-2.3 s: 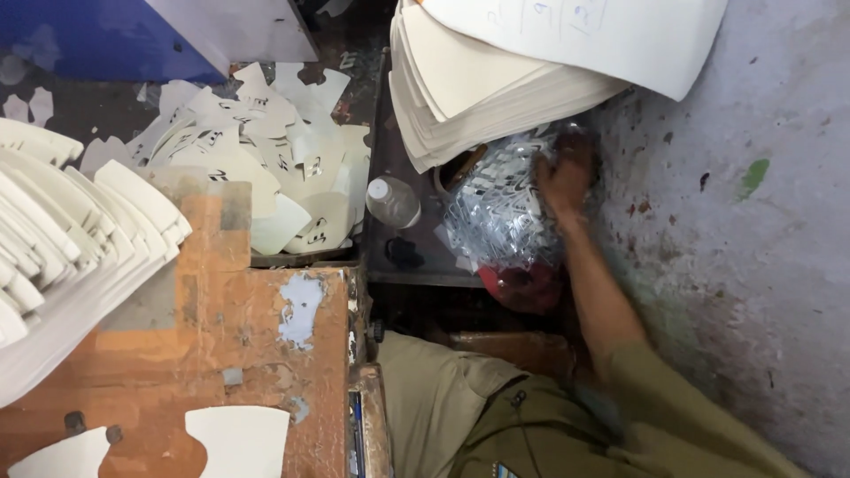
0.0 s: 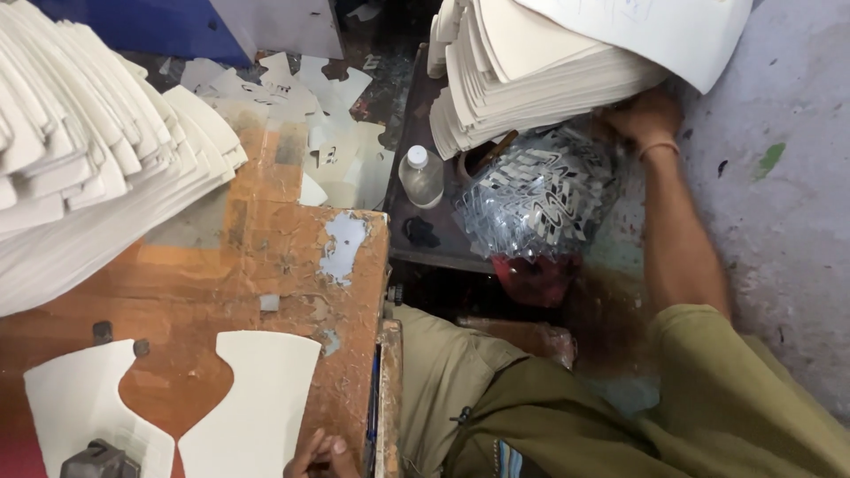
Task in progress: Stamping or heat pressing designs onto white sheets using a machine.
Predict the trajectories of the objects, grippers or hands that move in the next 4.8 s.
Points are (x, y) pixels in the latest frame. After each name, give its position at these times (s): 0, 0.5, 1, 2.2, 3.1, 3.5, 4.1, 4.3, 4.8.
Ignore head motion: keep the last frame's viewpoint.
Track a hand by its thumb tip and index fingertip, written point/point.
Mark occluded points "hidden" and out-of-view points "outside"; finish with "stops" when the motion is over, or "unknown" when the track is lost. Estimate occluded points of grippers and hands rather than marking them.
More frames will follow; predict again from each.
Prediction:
brown packing tape roll: hidden (568, 157) (590, 142) (274, 477) outside outside outside outside outside
right hand: (594, 114)/(625, 100) (555, 162)/(570, 153) (602, 144)/(610, 142) (250, 440)/(221, 433) outside outside outside outside outside

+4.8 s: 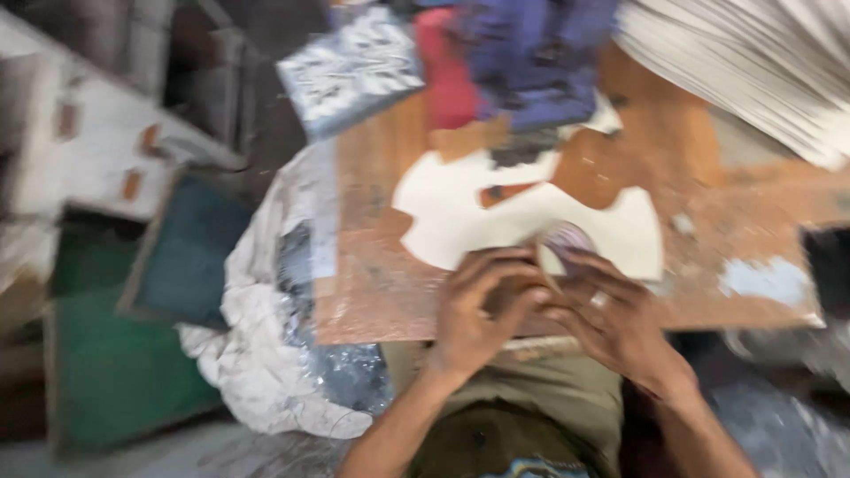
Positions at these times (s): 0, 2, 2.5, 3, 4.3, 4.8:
brown packing tape roll: (558, 259) hidden hidden (782, 271) (751, 286) (761, 280)
narrow brown tape strip: hidden hidden hidden (571, 294) (488, 5) (488, 5)
left hand: (542, 294)/(534, 271) (531, 425)/(505, 414) unknown

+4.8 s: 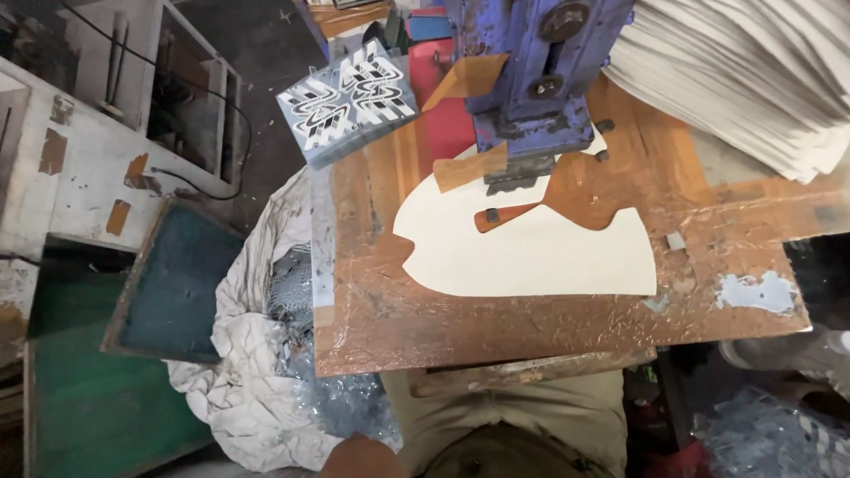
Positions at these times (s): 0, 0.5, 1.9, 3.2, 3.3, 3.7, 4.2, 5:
short brown tape strip: (470, 167) (470, 167) (481, 173) (580, 152) (579, 154) (570, 161) stops
wide brown tape strip: hidden (533, 441) (432, 61) stops

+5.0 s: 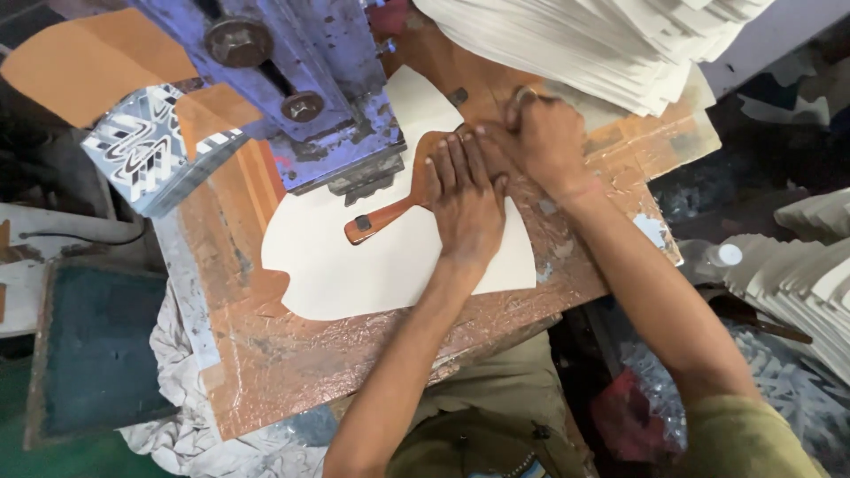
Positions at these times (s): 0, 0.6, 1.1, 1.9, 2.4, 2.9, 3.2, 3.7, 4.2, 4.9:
white shoe-upper cutout sheet: (379, 262) (379, 262) (379, 262) (290, 353) (268, 354) stops
short brown tape strip: (467, 130) (469, 141) (470, 140) (453, 144) stops
narrow brown tape strip: (216, 113) (216, 113) (216, 113) (216, 113) (216, 113) (260, 100) (259, 165) (392, 271) (371, 225) (371, 218)
left hand: (508, 180)/(470, 136) (515, 190)/(468, 149) (356, 241)/(331, 218) (208, 364)/(185, 352) (332, 147)/(195, 90) (283, 86)/(270, 74) (306, 166)/(300, 148) (383, 258)/(383, 252) (370, 214)/(351, 191) (370, 212)/(351, 199)
right hand: (477, 128)/(516, 127) (478, 150)/(514, 138) (462, 134)/(496, 145) (515, 175)/(529, 172) (522, 186)/(526, 175) (526, 185)/(531, 178) (522, 189)/(522, 176) (414, 265)/(425, 221) (391, 200)/(411, 195) (391, 202)/(411, 204)

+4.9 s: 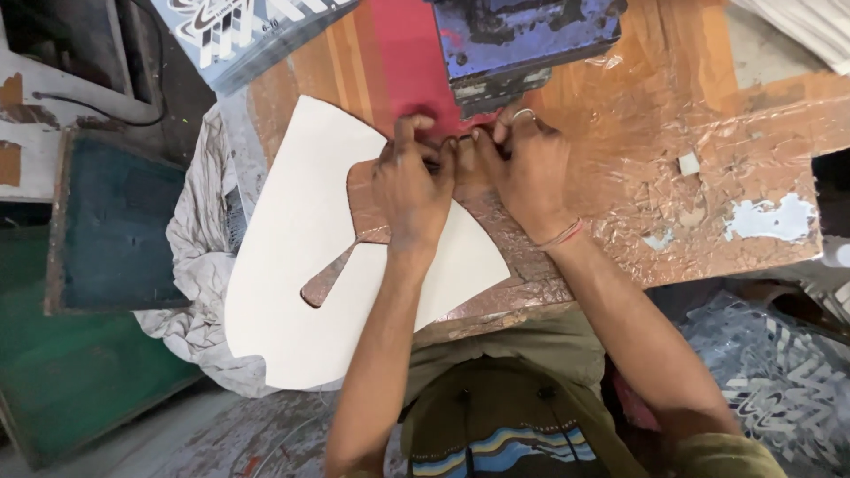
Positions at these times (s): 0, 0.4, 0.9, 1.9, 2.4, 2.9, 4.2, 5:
left hand: (450, 143)/(430, 125) (451, 153)/(421, 142) (444, 152)/(410, 158) (505, 209)/(453, 159) (496, 211)/(453, 160) outside (545, 226)/(536, 208) (547, 227)/(541, 215)
right hand: (476, 132)/(502, 137) (479, 136)/(508, 144) (492, 123)/(527, 136) (486, 144)/(526, 145) (544, 139)/(578, 143) (556, 172)/(581, 179) outside outside

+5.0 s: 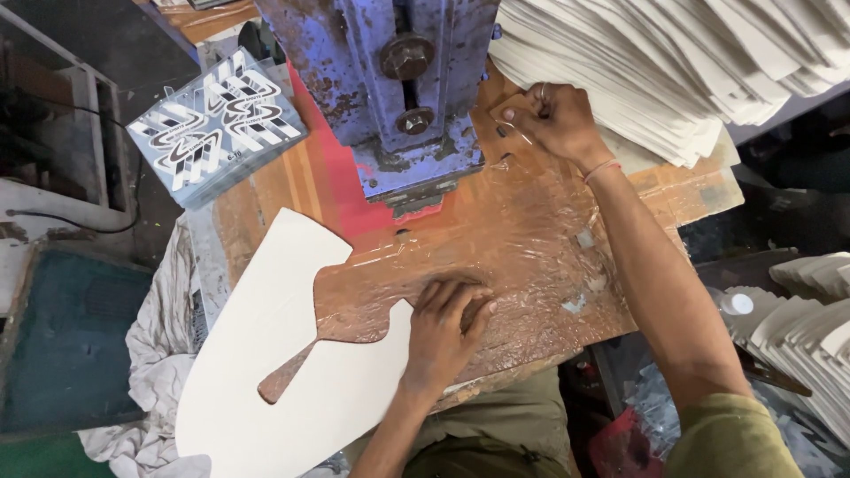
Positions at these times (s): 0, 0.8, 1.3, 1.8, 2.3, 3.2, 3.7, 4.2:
white shoe-upper cutout sheet: (290, 389) (290, 389) (290, 389) (290, 389) (290, 389) (335, 370) (466, 324) (440, 265)
wide brown tape strip: (509, 114) (506, 112) (508, 114) (514, 113) (517, 126) (530, 123) stops
left hand: (490, 305)/(485, 295) (491, 300)/(485, 290) (493, 299)/(487, 287) (506, 309)/(494, 261) (517, 137)/(512, 106) (278, 361)/(227, 350) (447, 303)/(388, 234) (407, 218)/(357, 165)
right hand: (506, 114)/(520, 115) (505, 119)/(531, 102) (519, 125)/(507, 120) (513, 122)/(514, 94) (529, 149)/(540, 156) (572, 235)/(568, 228) (498, 289)/(508, 228) (480, 202)/(493, 151)

